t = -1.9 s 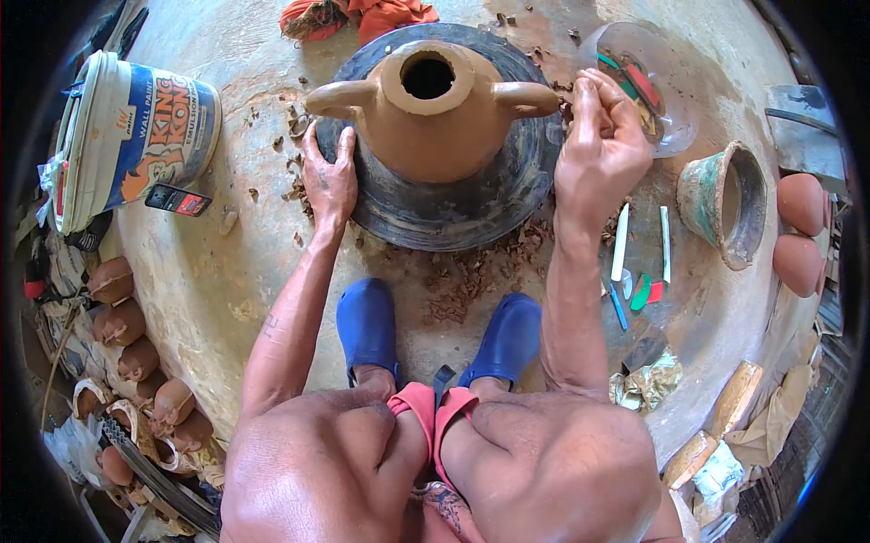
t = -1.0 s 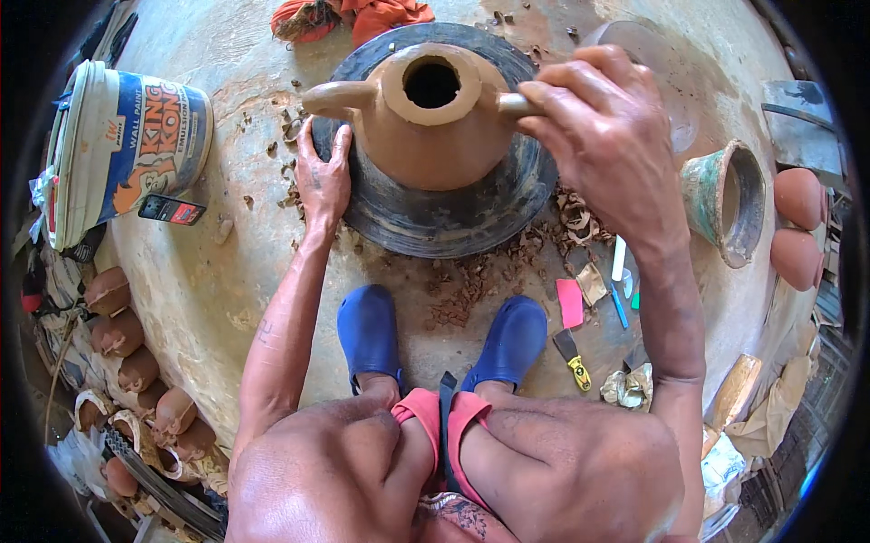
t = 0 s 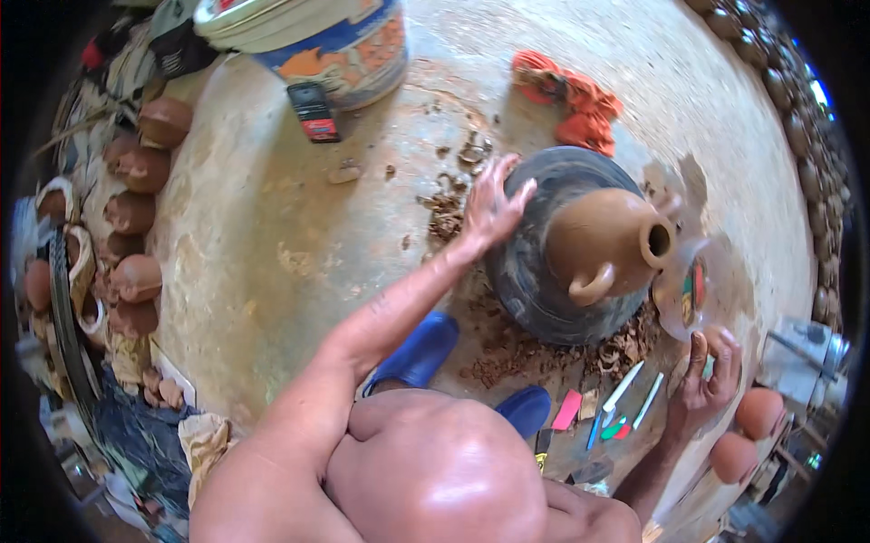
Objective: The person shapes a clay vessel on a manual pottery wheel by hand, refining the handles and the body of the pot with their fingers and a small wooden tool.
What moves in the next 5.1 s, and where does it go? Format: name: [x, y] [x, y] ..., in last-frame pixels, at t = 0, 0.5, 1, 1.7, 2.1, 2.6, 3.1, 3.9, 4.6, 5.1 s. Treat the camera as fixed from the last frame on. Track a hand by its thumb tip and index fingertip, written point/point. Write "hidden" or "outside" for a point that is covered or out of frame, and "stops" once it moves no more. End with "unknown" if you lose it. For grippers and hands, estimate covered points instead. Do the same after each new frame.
two-handled clay vessel: [606, 244] [599, 244] [584, 243] [583, 242] [580, 242] [595, 241] stops
dark round pottery wheel: [565, 250] [562, 245] [557, 245] [552, 242] stops
left hand: [529, 182]/[510, 156] [510, 212]/[492, 186] [517, 205]/[502, 181] [517, 210]/[500, 184] [516, 213]/[499, 187] [511, 215]/[493, 189] [510, 215]/[493, 189] [507, 221]/[490, 194] [508, 228]/[487, 200] [507, 218]/[488, 191]
right hand: [695, 336]/[698, 339] [595, 243]/[604, 216] [593, 194]/[609, 163] [595, 169]/[619, 165] [596, 182]/[614, 165] [588, 175]/[614, 173] [600, 172]/[625, 175] [615, 199]/[631, 192] [613, 201]/[625, 190] [612, 209]/[622, 194]

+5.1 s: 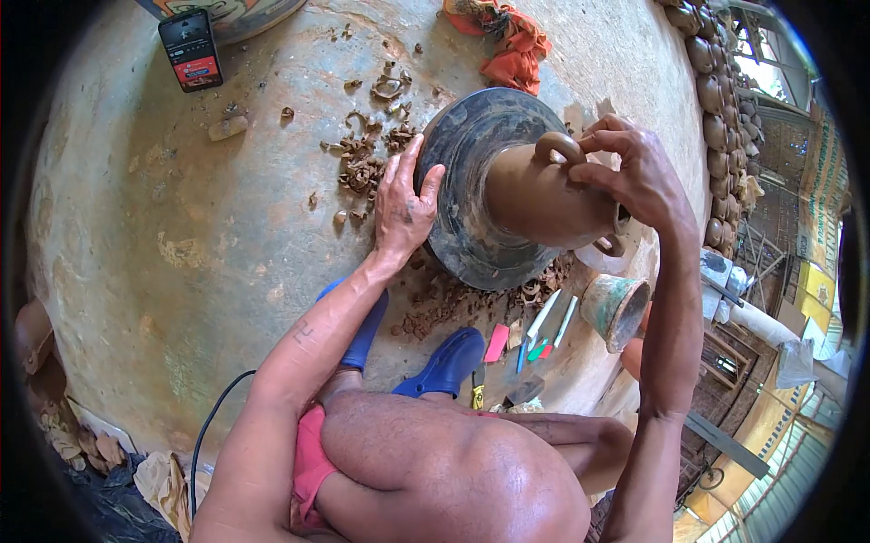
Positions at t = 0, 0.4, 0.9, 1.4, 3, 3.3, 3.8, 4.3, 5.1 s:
two-handled clay vessel: [553, 197] [551, 189] [550, 188] [538, 200] [539, 179] [532, 175] stops
dark round pottery wheel: [493, 189] [493, 190] [495, 190] [497, 192] [447, 168] stops
left hand: [442, 166]/[417, 135] [440, 161]/[417, 130] [442, 158]/[420, 125] [446, 155]/[424, 124] [387, 116]/[370, 88] [383, 139]/[380, 91] [393, 133]/[377, 91] [382, 138]/[371, 99] [386, 145]/[377, 106]
right hand: [575, 172]/[581, 154] [578, 174]/[584, 155] [570, 164]/[590, 146] [568, 158]/[587, 146] [455, 247]/[488, 202] [456, 240]/[484, 201] [460, 240]/[488, 206] [458, 242]/[482, 202] [453, 247]/[487, 215]

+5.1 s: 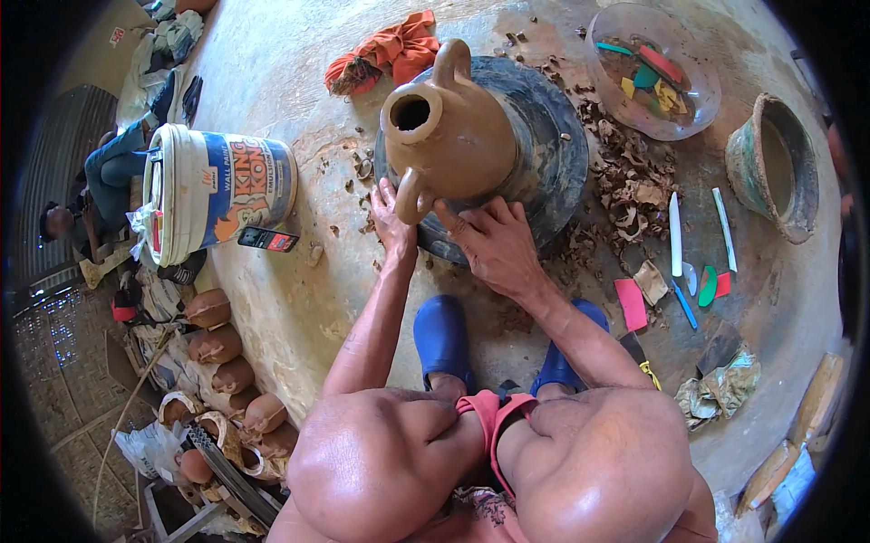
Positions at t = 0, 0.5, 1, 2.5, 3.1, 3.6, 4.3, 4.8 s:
left hand: [416, 193]/[391, 176] [410, 193]/[383, 186] [394, 187]/[395, 190] [408, 224]/[395, 210] [407, 221]/[393, 214] [405, 214]/[390, 213] [409, 225]/[393, 209] [407, 219]/[391, 203]
right hand: [459, 242]/[436, 205] [467, 242]/[443, 206] [469, 236]/[444, 203] [458, 201]/[485, 215] [491, 211]/[507, 194] [469, 202]/[467, 101] [468, 205]/[498, 108] [502, 217]/[506, 198]

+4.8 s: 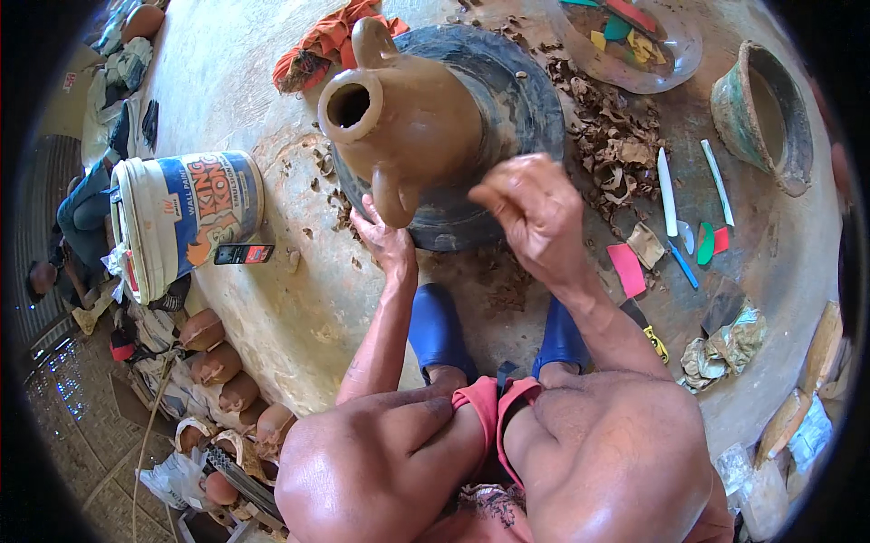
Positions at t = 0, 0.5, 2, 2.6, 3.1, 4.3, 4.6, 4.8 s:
left hand: [381, 208]/[363, 193] [373, 193]/[346, 178] [363, 234]/[324, 182] [366, 226]/[318, 184] [361, 231]/[319, 183] [363, 227]/[320, 188] [368, 227]/[321, 189] [372, 227]/[330, 190]
right hand: [479, 198]/[480, 178] [390, 260]/[371, 203] [402, 253]/[392, 211] [407, 241]/[393, 207] [404, 244]/[384, 209] [435, 229]/[397, 198] [442, 208]/[384, 194] [448, 226]/[404, 199]

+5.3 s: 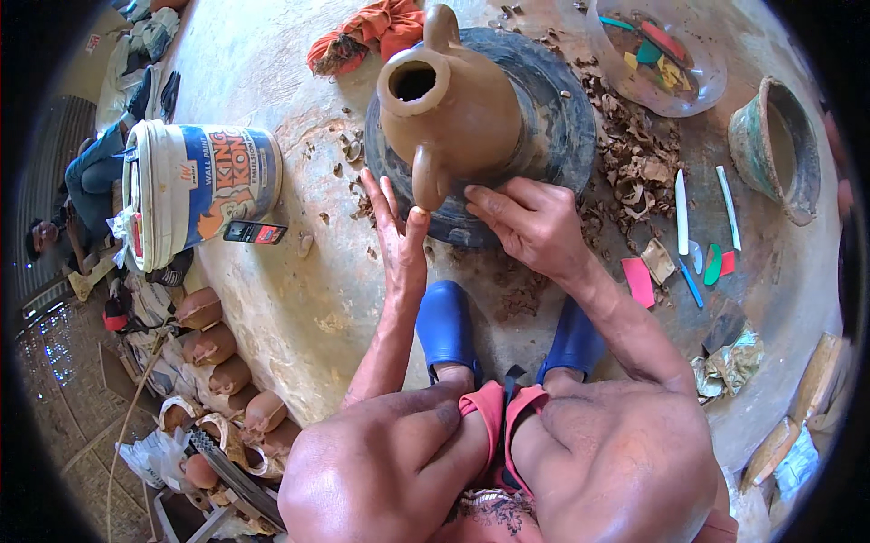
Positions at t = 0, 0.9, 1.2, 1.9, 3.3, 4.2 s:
right hand: [477, 210]/[492, 203] [465, 170]/[495, 169] [464, 175]/[494, 175] [485, 153]/[506, 152] [462, 217]/[450, 181] [703, 256]/[706, 251]

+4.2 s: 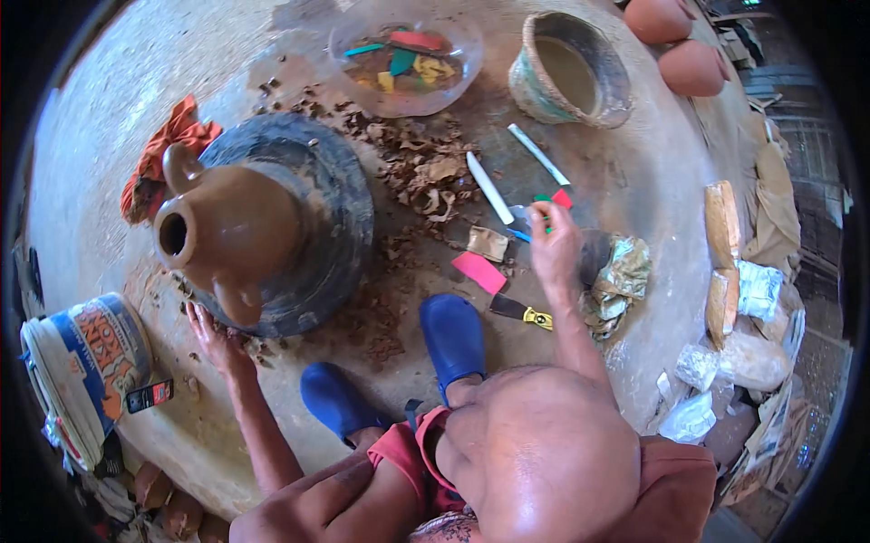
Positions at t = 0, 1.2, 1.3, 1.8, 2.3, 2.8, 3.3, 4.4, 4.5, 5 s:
two-handled clay vessel: [231, 227] [231, 227] [231, 227] [231, 227] [231, 227] [231, 227] [230, 234] [205, 249] [202, 242] [190, 269]
small clay-stained cloth: [488, 243] [482, 240] [484, 239] [511, 218] [593, 69] [574, 71] [338, 45] [198, 211] [184, 205] [172, 241]
left hand: [213, 309]/[197, 301] [232, 313]/[215, 289] [233, 314]/[215, 290] [240, 305]/[221, 281] [240, 304]/[221, 287] [245, 314]/[227, 291] [194, 253]/[200, 246] [229, 280]/[234, 273] [246, 285]/[256, 282] [215, 283]/[223, 278]
right hand: [532, 215]/[533, 209] [492, 256]/[491, 246] [494, 252]/[492, 243] [518, 226]/[513, 217] [597, 78]/[596, 66] [576, 77]/[578, 70] [358, 58]/[338, 35] [256, 192]/[225, 181] [235, 181]/[204, 173] [216, 203]/[183, 203]

